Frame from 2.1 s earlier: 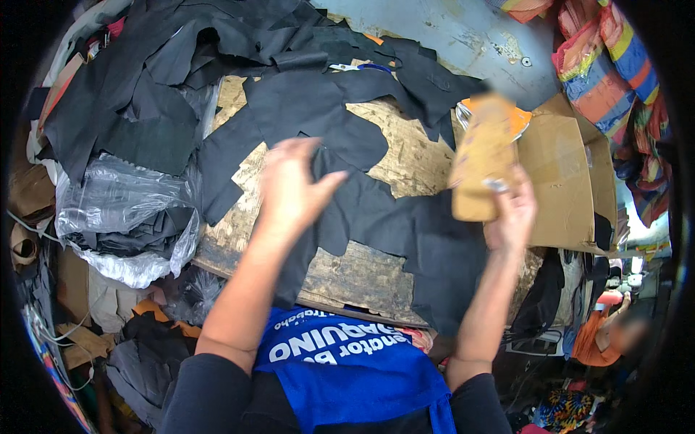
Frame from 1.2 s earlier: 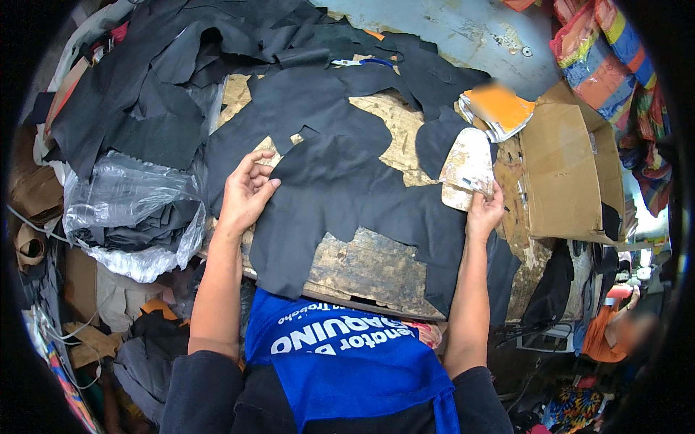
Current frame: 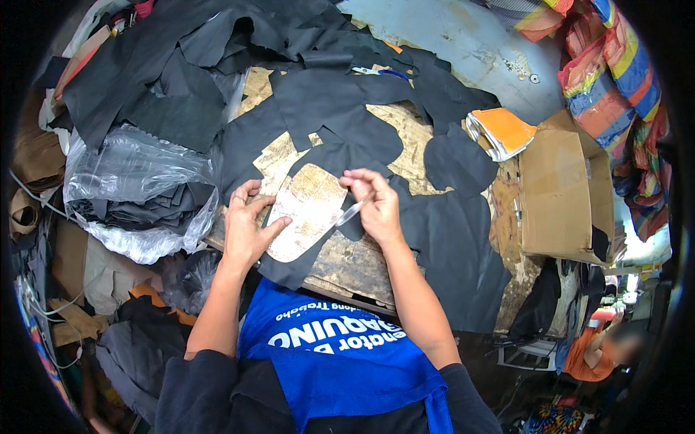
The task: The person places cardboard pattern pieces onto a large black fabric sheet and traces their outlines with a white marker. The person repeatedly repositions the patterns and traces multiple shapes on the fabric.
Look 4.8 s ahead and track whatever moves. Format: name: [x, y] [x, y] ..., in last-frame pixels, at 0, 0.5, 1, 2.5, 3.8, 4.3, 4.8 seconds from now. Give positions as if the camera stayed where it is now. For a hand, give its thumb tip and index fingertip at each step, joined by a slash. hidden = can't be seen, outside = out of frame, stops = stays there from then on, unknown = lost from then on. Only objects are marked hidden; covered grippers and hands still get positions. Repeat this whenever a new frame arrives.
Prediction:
clear marking pen: [354, 209] [351, 211] [353, 210] [294, 184] [345, 133] [366, 184] [366, 215]
left hand: [286, 223]/[273, 201] [283, 229]/[270, 205] [286, 222]/[276, 195] [353, 256]/[342, 212] [322, 226]/[337, 206] [296, 235]/[334, 206] [297, 240]/[337, 203]
right hand: [352, 182]/[348, 174] [330, 214]/[338, 188] [348, 191]/[346, 178] [272, 218]/[286, 215] [318, 145]/[322, 148] [351, 183]/[356, 184] [344, 215]/[349, 215]

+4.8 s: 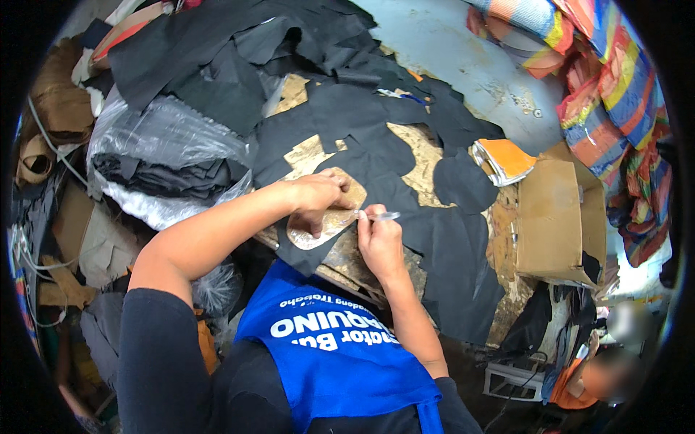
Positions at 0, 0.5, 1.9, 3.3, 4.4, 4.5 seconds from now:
wide rounded cardboard pattern: [326, 209] [326, 209] [326, 209] [326, 209] [299, 210] [301, 211]
clear marking pen: [379, 216] [325, 234] [353, 157] [397, 188] [392, 214] [395, 214]
left hand: [312, 234]/[352, 206] [312, 226]/[353, 206] [359, 262]/[350, 211] [354, 260]/[346, 215] [286, 212]/[262, 154] [286, 205]/[257, 153]
right hand: [360, 213]/[364, 215] [300, 238]/[303, 233] [324, 167]/[326, 169] [370, 185]/[373, 187] [368, 200]/[368, 198] [371, 201]/[370, 198]

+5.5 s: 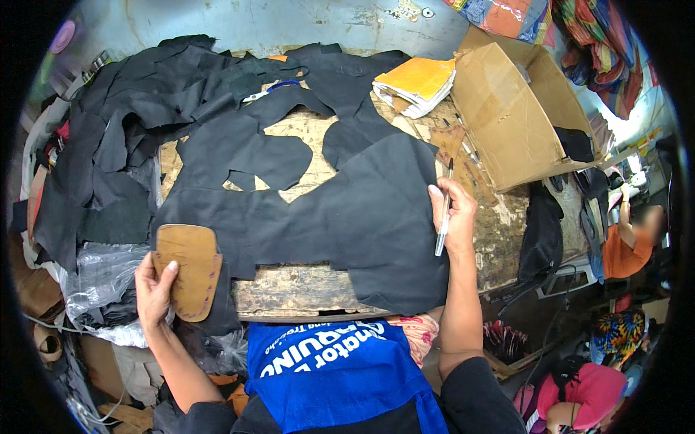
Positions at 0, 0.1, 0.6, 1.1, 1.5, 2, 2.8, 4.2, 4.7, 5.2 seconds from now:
wide rounded cardboard pattern: [188, 270] [175, 276] [169, 299] [169, 302] [167, 301] [183, 295] [180, 300] [304, 238] stops
clear marking pen: [445, 208] [442, 204] [437, 215] [447, 214] [466, 233] [445, 196] [365, 209] [360, 241] [292, 247] [304, 195]
large black fabric sheet: [331, 222] [325, 223] [325, 246] [325, 241] [336, 244] [327, 240] [297, 249] [302, 268] stops
left hand: [175, 263]/[174, 255] [161, 267]/[160, 255] [155, 291]/[146, 266] [155, 293]/[142, 268] [155, 293]/[143, 267] [169, 288]/[157, 265] [163, 299]/[149, 270] [349, 292]/[319, 248] [353, 297]/[333, 256] [352, 292]/[321, 248]
right hand: [432, 187]/[437, 183] [426, 181]/[432, 177] [419, 188]/[426, 181] [429, 185]/[438, 182] [441, 199]/[452, 195] [401, 171]/[394, 166] [318, 215]/[315, 210] [332, 221]/[336, 209] [266, 271]/[271, 267] [282, 206]/[291, 209]

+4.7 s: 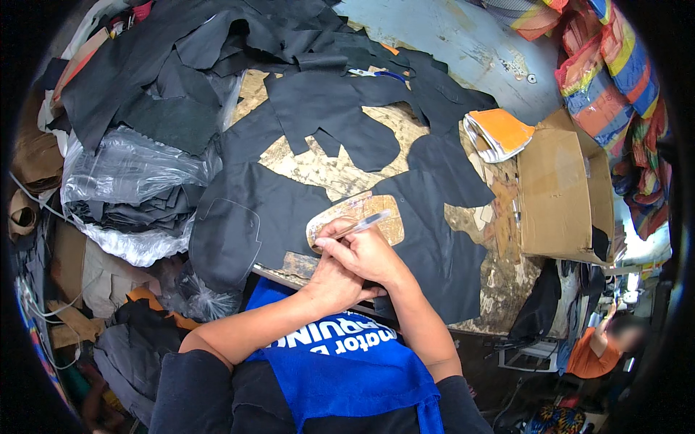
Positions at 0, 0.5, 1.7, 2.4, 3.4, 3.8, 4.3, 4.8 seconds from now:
clear marking pen: [356, 227] [382, 184] [434, 246] [352, 260] [420, 244] [417, 245] [429, 230] [415, 189]
left hand: [380, 295]/[375, 250] [381, 290]/[369, 238] [350, 233]/[380, 227] [350, 238]/[379, 224] [340, 243]/[383, 223] [341, 244]/[382, 224] [349, 242]/[381, 227] [363, 251]/[380, 224]
right hand: [322, 240]/[324, 238] [358, 185]/[362, 191] [408, 229]/[410, 234] [319, 252]/[320, 245] [393, 245]/[392, 249] [391, 248]/[392, 252] [403, 236]/[405, 240] [397, 195]/[400, 198]

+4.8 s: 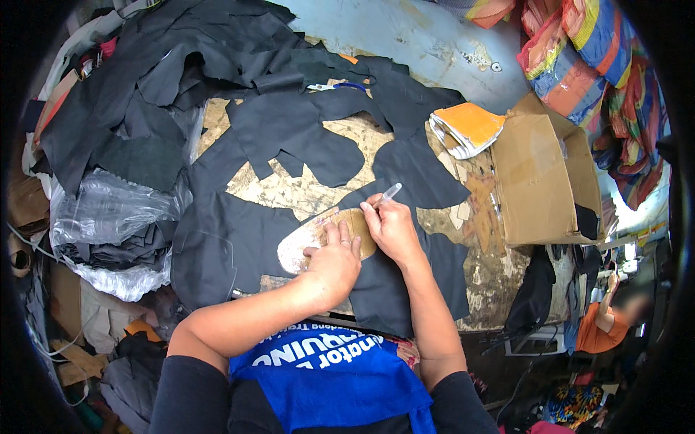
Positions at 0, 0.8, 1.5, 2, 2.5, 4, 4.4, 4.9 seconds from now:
wide rounded cardboard pattern: [326, 240] [326, 240] [326, 240] [329, 244] [503, 274] [508, 280] stops
clear marking pen: [383, 197] [353, 202] [362, 177] [374, 246] [516, 314] [423, 280] [413, 220] [405, 174]
large black fabric sheet: [358, 263] [358, 263] [358, 263] [358, 263] [358, 263] [359, 254] [354, 247] [342, 245]
small rounded black fabric scrap: [418, 174] [418, 174] [418, 174] [418, 174] [418, 174] [418, 174] [418, 174] [424, 151]
left hand: [340, 265]/[354, 236] [349, 276]/[349, 255] [345, 267]/[349, 241] [337, 262]/[347, 245] outside [352, 218]/[335, 206] [325, 212]/[309, 205] [332, 213]/[314, 209]
right hand: [366, 206]/[369, 209] [321, 211]/[321, 213] [337, 194]/[339, 196] [362, 229]/[371, 220] [524, 293]/[530, 293] [405, 250]/[404, 241] [411, 209]/[414, 198] [414, 154]/[416, 150]

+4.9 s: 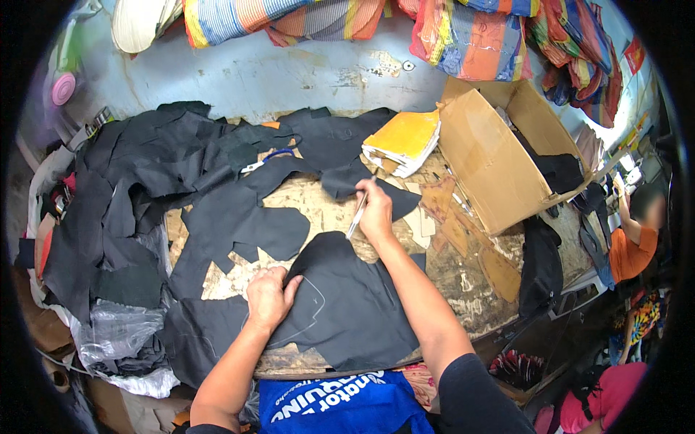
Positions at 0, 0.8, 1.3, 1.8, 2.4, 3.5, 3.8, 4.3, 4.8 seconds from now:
clear marking pen: [357, 215] [453, 221] [435, 238] [428, 232] [421, 232] [481, 294] [477, 297] [393, 290] [391, 310]
large black fabric sheet: [317, 306] [324, 285] [324, 283] [323, 283] [322, 281] [300, 288] stops
small rounded black fabric scrap: [367, 186] [342, 176] stops
narrow curved cardboard pattern: [416, 215] [416, 215] [416, 215] [416, 207] [412, 202] [443, 253] [459, 291] [392, 302] [377, 292]
left hand: [300, 279]/[282, 282] [300, 264]/[276, 263] [295, 266]/[271, 263] [283, 264]/[276, 256] [277, 261]/[269, 246] [248, 268]/[240, 237] [324, 311]/[328, 279] [354, 326]/[360, 301] [362, 329]/[355, 295]
right hand: [359, 192]/[360, 188] [451, 212]/[461, 203] [425, 225]/[437, 212] [421, 225]/[430, 211] [418, 222]/[422, 208] [454, 274]/[463, 256] [455, 277]/[463, 270] [392, 289]/[386, 282] [373, 311]/[377, 291]

